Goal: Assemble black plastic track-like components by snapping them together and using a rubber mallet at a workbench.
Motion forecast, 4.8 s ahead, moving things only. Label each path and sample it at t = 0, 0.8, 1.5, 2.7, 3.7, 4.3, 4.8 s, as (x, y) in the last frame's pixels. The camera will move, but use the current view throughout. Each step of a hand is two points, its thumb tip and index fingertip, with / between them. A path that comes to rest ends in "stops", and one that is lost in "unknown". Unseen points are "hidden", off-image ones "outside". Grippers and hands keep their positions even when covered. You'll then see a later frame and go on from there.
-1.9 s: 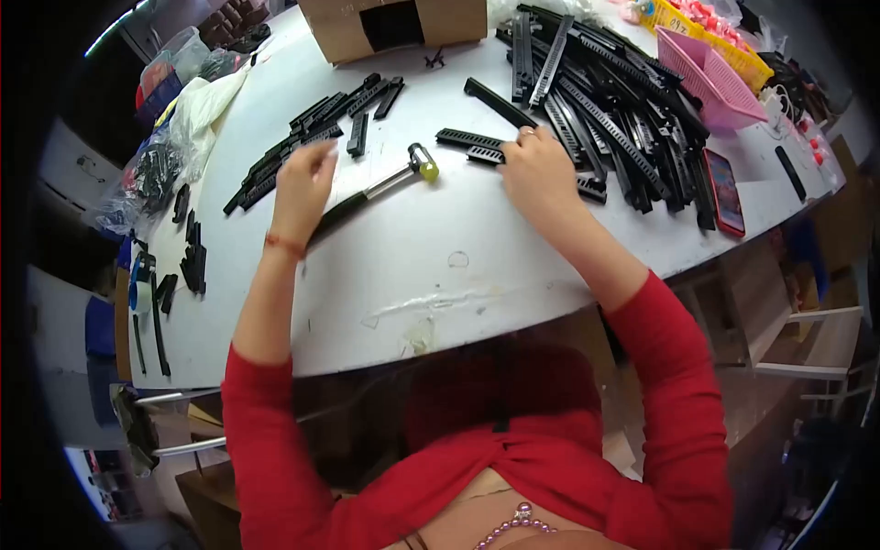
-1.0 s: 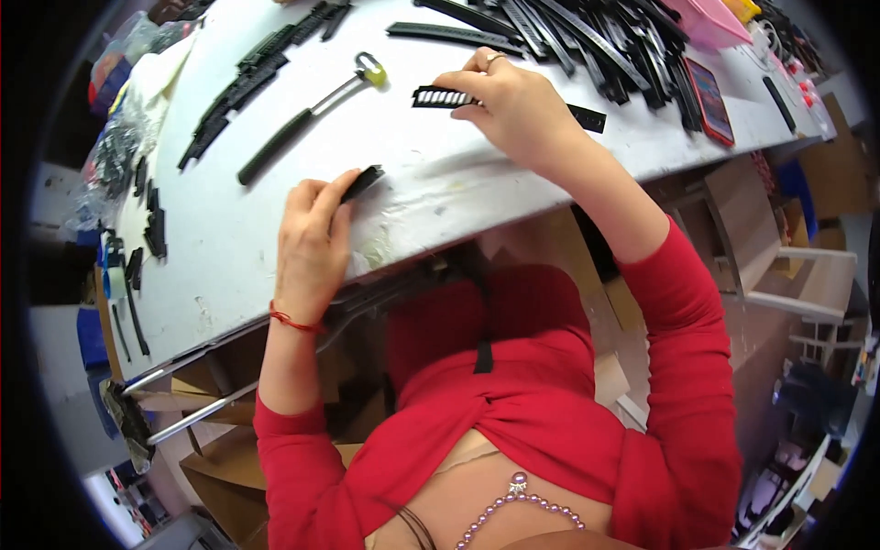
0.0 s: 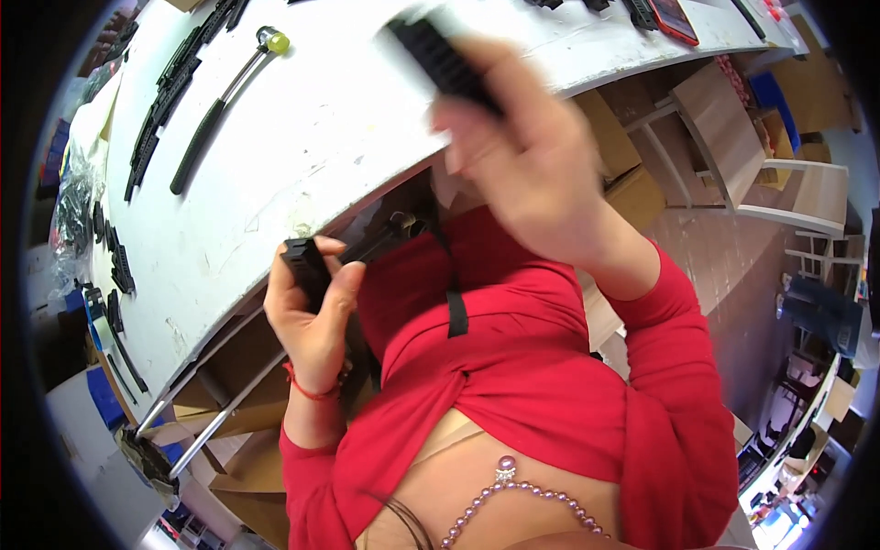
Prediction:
long black slotted plastic rail: (481, 99) (515, 240) (528, 236) (532, 247) (533, 260) (533, 299) (534, 305)
short black plastic track piece: (311, 275) (371, 287) (399, 296) (401, 305) (414, 307) (429, 342) (432, 337)
left hand: (354, 266)/(332, 246) (358, 262)/(404, 267) (394, 260)/(426, 280) (399, 270)/(430, 291) (424, 300)/(434, 299) (452, 341)/(448, 341) (453, 338)/(442, 333)
right hand: (432, 127)/(425, 79) (470, 266)/(433, 236) (485, 265)/(471, 237) (492, 273)/(473, 249) (496, 293)/(475, 269) (493, 336)/(487, 313) (494, 335)/(487, 310)

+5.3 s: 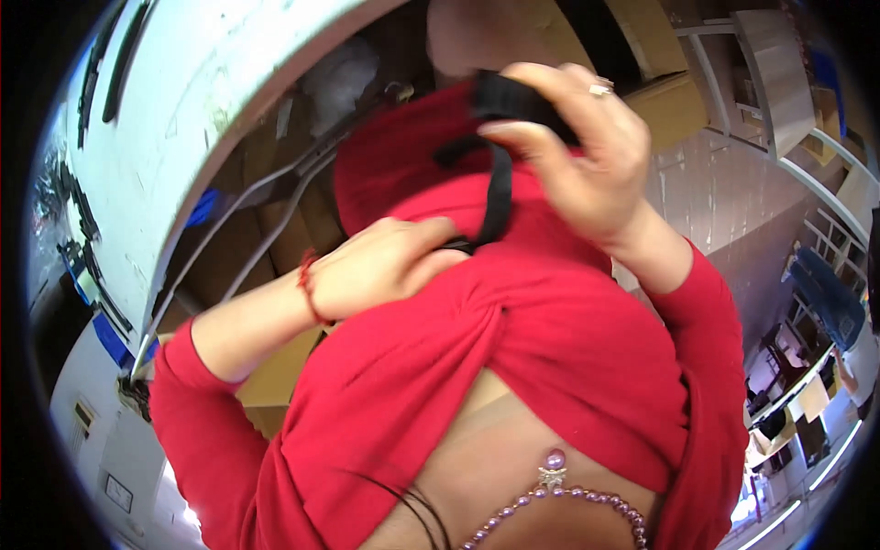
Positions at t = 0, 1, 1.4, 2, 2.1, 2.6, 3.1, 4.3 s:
long black slotted plastic rail: (557, 121) (564, 201) (556, 212) (552, 199) (549, 199) (545, 192) (540, 199) outside
short black plastic track piece: (437, 250) (411, 236) (414, 238) (420, 225) (420, 222) (421, 226) (417, 215) (226, 25)
left hand: (459, 261)/(449, 248) (440, 239)/(425, 234) (436, 246)/(419, 234) (449, 232)/(425, 224) (448, 227)/(427, 220) (445, 234)/(424, 224) (443, 222)/(421, 216) (250, 32)/outside
right hand: (486, 131)/(509, 87) (488, 239)/(492, 211) (489, 244)/(486, 212) (491, 229)/(488, 200) (490, 227)/(490, 197) (491, 230)/(484, 199) (478, 225)/(482, 197) outside

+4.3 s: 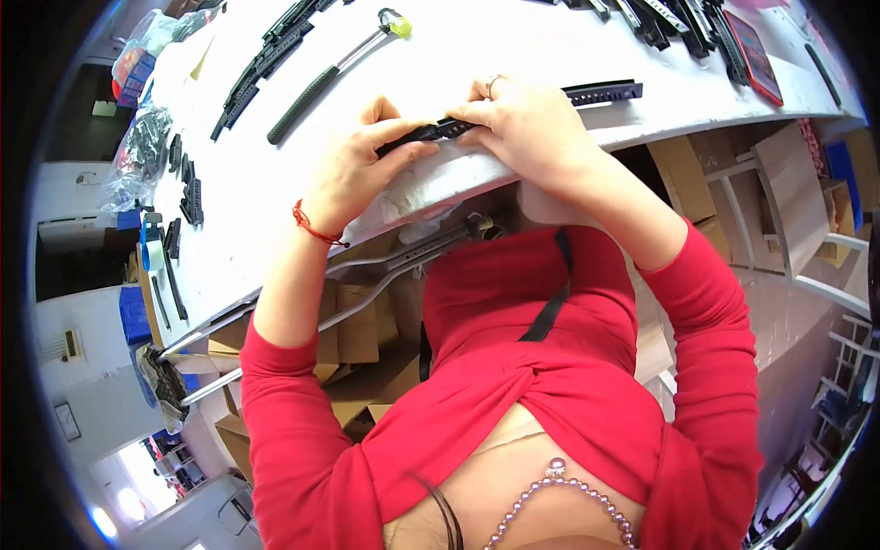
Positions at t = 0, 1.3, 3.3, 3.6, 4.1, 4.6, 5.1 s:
long black slotted plastic rail: (539, 104) (527, 114) (573, 19) hidden hidden hidden hidden
short black plastic track piece: (406, 137) (387, 137) (434, 30) hidden hidden hidden hidden
black-handled mallet with yellow tip: (335, 69) (335, 69) (296, 140) stops
long black slotted plastic rail: hidden hidden outside outside outside (484, 105) (551, 170)
short black plastic track piece: hidden hidden (266, 41) (266, 41) (266, 41) (266, 41) (289, 66)
left hand: (422, 152)/(426, 128) (335, 80)/(312, 58) (308, 186)/(293, 145) (326, 188)/(305, 151) (319, 191)/(313, 165) (262, 72)/(262, 58) (295, 81)/(293, 57)
right hand: (465, 139)/(457, 115) (444, 129)/(438, 112) (556, 29)/(550, 18) outside outside (476, 124)/(451, 95) (525, 190)/(507, 147)

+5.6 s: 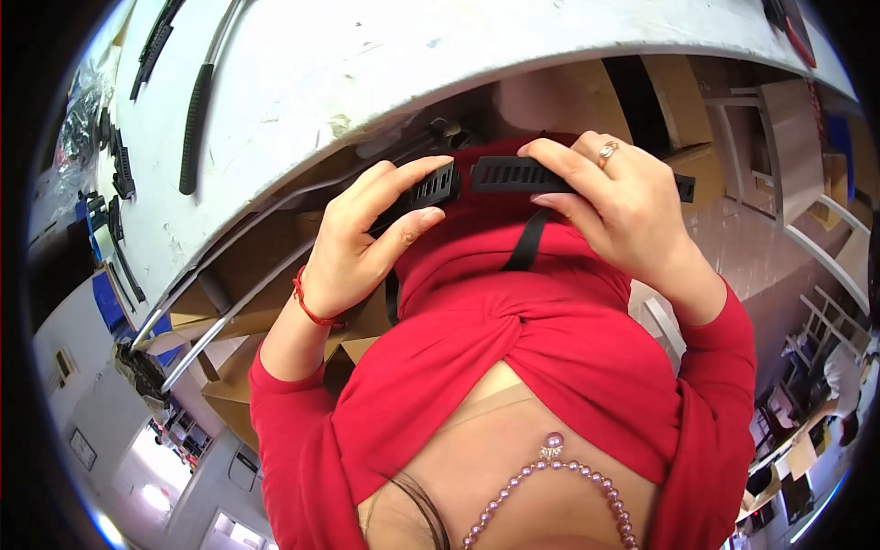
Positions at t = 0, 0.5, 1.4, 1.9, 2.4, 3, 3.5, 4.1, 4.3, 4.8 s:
long black slotted plastic rail: (588, 179) (580, 207) (571, 201) (588, 214) (591, 206) (589, 206) (588, 205) (589, 205) (588, 208) (590, 216)
short black plastic track piece: (413, 199) (438, 226) (434, 233) (430, 237) (433, 244) (428, 246) (433, 235) (457, 240) (458, 245) (465, 254)
left hand: (435, 218)/(441, 166) (440, 237)/(445, 196) (438, 239)/(440, 204) (445, 244)/(445, 206) (431, 218)/(459, 215) (414, 195)/(462, 218) (438, 214)/(451, 174) (444, 245)/(460, 201) (461, 253)/(472, 208) (466, 269)/(478, 223)
right hand: (554, 189)/(539, 144) (539, 223)/(538, 190) (537, 210)/(538, 202) (538, 236)/(521, 203) (542, 219)/(526, 187) (542, 221)/(524, 189) (542, 220)/(523, 186) (540, 222)/(532, 189) (542, 228)/(535, 195) (546, 235)/(536, 204)

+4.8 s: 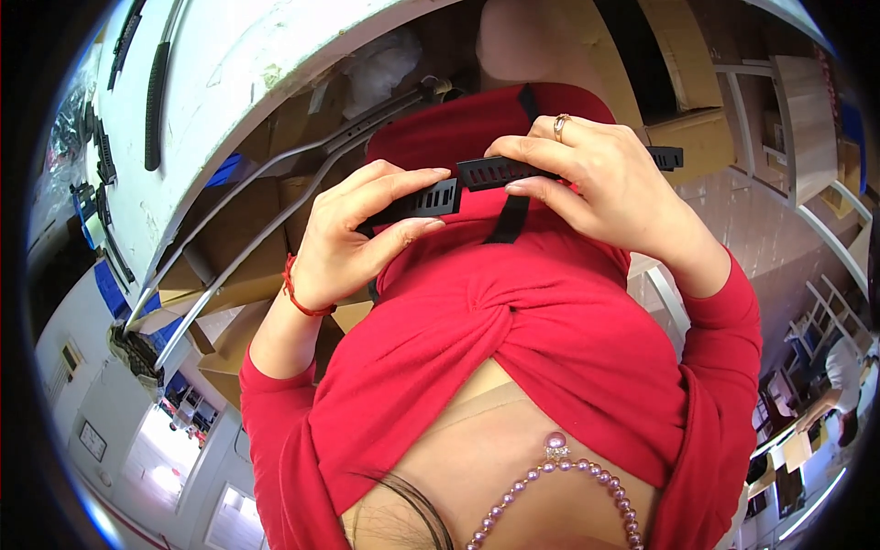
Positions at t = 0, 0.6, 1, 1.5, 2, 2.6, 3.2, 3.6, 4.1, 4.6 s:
long black slotted plastic rail: (575, 165) (573, 184) (571, 188) (568, 195) (574, 197) (579, 196) (568, 221) (570, 215) (572, 205) outside
short black plastic track piece: (411, 205) (426, 216) (422, 219) (422, 225) (428, 231) (432, 230) (442, 239) (444, 230) (445, 222) (292, 26)
left hand: (430, 226)/(440, 172) (437, 229)/(450, 185) (429, 226)/(443, 203) (424, 205)/(439, 217) (446, 210)/(433, 241) (457, 207)/(442, 240) (463, 237)/(458, 232) (470, 229)/(453, 229) (470, 221)/(454, 221) (317, 37)/outside
right hand: (522, 187)/(510, 151) (516, 205)/(507, 172) (520, 210)/(504, 176) (515, 224)/(501, 190) (520, 226)/(506, 193) (522, 227)/(512, 196) (525, 243)/(518, 215) (521, 234)/(511, 207) (525, 226)/(518, 198) (553, 17)/outside

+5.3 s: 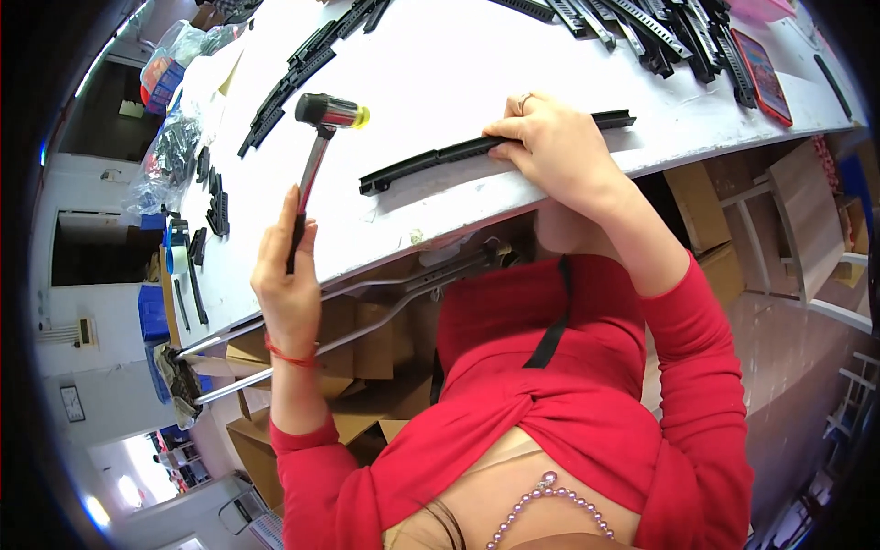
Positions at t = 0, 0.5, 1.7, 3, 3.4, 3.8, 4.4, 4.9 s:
black-handled mallet with yellow tip: (301, 206) (343, 220) (305, 181) stops
long black slotted plastic rail: (525, 135) (529, 135) outside hidden hidden hidden hidden hidden
short black plastic track piece: (399, 170) (402, 173) outside hidden hidden hidden hidden hidden
long black slotted plastic rail: (514, 4) (514, 4) (514, 4) (448, 6) (563, 110) (517, 206) (638, 250) (772, 170)
short black plastic track piece: hidden hidden (250, 136) (250, 136) (250, 136) (250, 136) (251, 143) (299, 161)
left hand: (310, 227)/(294, 183) (339, 247)/(344, 202) (330, 224)/(311, 197) (335, 223)/(323, 196) (462, 193)/(486, 163) (448, 254)/(442, 219) (246, 150)/(243, 138) (294, 177)/(287, 156)
right hand: (497, 151)/(493, 133) (486, 151)/(482, 129) outside (456, 19)/(454, 9) (523, 155)/(508, 118) (512, 288)/(478, 254) (592, 254)/(598, 197) (746, 146)/(771, 137)

